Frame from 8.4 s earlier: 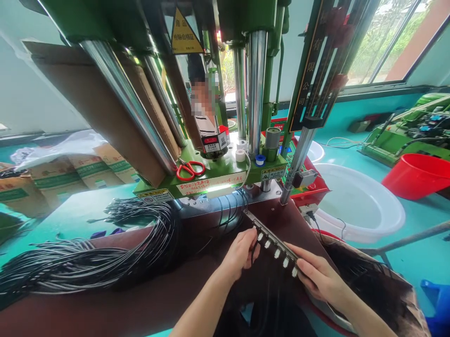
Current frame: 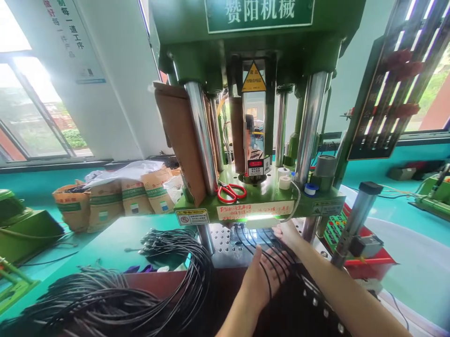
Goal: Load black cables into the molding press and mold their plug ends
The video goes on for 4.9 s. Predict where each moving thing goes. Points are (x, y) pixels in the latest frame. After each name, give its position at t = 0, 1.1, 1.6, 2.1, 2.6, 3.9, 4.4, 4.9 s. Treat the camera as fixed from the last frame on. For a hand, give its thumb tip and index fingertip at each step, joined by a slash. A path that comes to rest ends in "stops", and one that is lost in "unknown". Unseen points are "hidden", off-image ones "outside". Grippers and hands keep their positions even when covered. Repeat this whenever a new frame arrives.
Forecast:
metal fixture bar with plug slots: (318, 298) (318, 298) (318, 298) (318, 298) (330, 303) hidden hidden hidden
metal fixture bar with plug slots: hidden (258, 244) (319, 277) (318, 277) (319, 278) hidden hidden hidden
small bunch of black cables: (271, 262) hidden (177, 250) (212, 285) outside (273, 251) (273, 251) (264, 253)
right hand: (272, 212)/(269, 219) (289, 241)/(285, 243) (355, 279)/(352, 281) (362, 305)/(352, 295) outside/(365, 334) unknown

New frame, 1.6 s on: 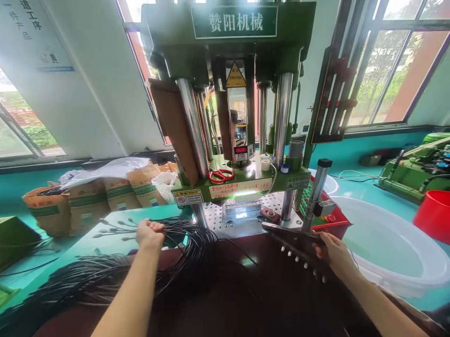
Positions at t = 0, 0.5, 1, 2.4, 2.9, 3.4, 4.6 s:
small bunch of black cables: (176, 227) (208, 249) (252, 278) (258, 222) (258, 222) (252, 226) (252, 227)
right hand: (317, 232)/(315, 234) (322, 251)/(317, 246) (340, 275)/(322, 267) unknown

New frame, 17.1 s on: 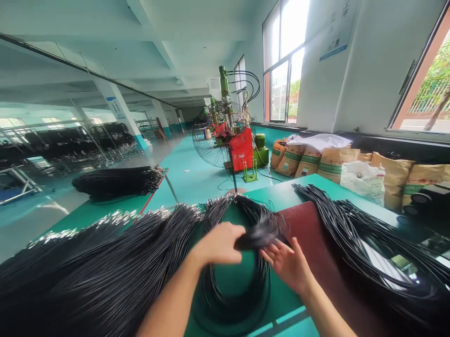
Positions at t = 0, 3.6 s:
thick bundle of black cables: (257, 236) outside

